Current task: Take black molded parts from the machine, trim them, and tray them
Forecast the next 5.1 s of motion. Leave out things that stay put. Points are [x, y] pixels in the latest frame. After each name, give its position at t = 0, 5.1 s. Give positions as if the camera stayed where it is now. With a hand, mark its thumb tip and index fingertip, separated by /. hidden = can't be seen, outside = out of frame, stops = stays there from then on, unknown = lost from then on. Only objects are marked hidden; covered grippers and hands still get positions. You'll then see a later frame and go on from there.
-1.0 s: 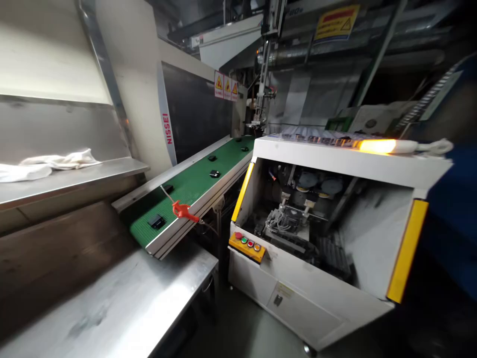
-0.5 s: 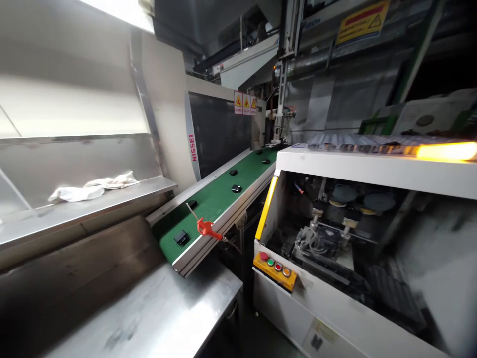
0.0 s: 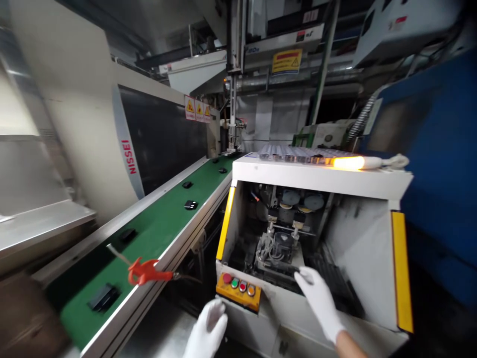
right hand: [296, 277]/[298, 272] [298, 217]/[295, 214]

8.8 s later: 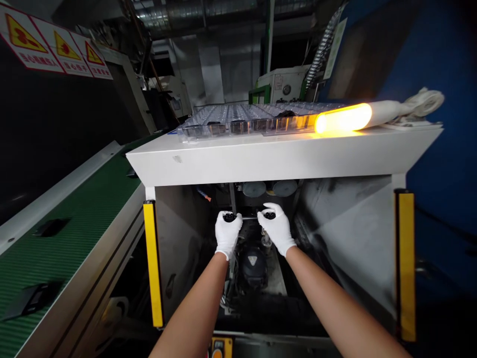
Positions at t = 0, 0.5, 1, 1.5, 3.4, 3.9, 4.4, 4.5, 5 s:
left hand: [238, 214]/[234, 218] [208, 257]/[204, 250] outside/[194, 356] outside outside unknown
right hand: [259, 213]/[263, 206] [255, 221]/[268, 205] [219, 225]/[221, 219] [223, 225]/[227, 212] unknown

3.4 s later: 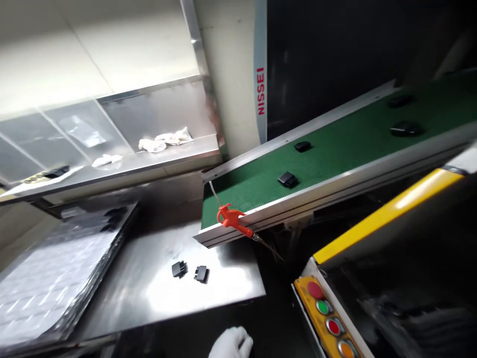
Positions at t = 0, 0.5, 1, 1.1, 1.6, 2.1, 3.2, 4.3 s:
black molded plastic part: [179, 268] [170, 270] [171, 269] [172, 268] [162, 281] hidden [129, 286] [129, 284]
black molded plastic part: [201, 273] [201, 273] [201, 277] [201, 275] [194, 281] [168, 286] stops
left hand: [253, 341]/[249, 353] [176, 282]/[178, 269] [177, 275]/[181, 266] [177, 276]/[181, 267] [175, 279]/[173, 280] unknown

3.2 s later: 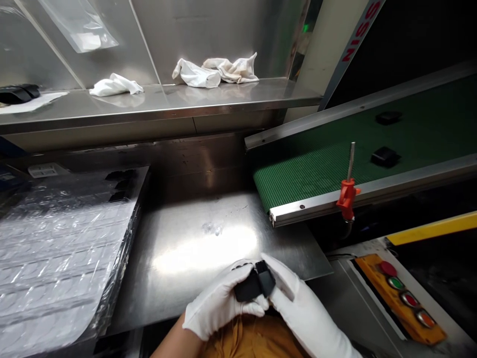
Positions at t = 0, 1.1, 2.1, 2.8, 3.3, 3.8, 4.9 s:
black molded plastic part: [247, 286] [249, 284] [254, 281] [251, 281] [245, 280] [244, 289] [241, 273]
black molded plastic part: [265, 278] [269, 278] [280, 275] [276, 283] [278, 272] [283, 286] [263, 256]
left hand: [251, 264]/[263, 271] [243, 254]/[266, 273] [268, 299]/[259, 257] [267, 283]/[261, 259] [264, 301]/[254, 254] [261, 292]/[259, 266] [246, 269]/[248, 263]
right hand: [264, 283]/[258, 255] [268, 286]/[267, 258] [276, 279]/[278, 258] [279, 286]/[278, 268] [278, 278]/[283, 264] [282, 278]/[284, 276] [276, 261]/[276, 260]

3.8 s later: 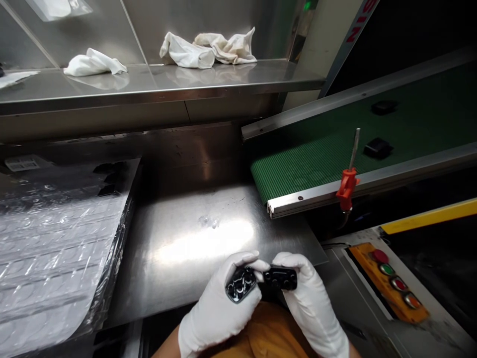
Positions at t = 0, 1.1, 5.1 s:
orange air blow gun: [347, 188] [347, 188] [315, 309]
black molded plastic part: [241, 284] [237, 266] hidden
black molded plastic part: [281, 278] [260, 248] [259, 247]
left hand: [260, 286]/[257, 259] [243, 261]/[245, 256] [275, 283]/[269, 303]
right hand: [281, 271]/[283, 269] [273, 252]/[273, 252] [331, 314]/[324, 304]

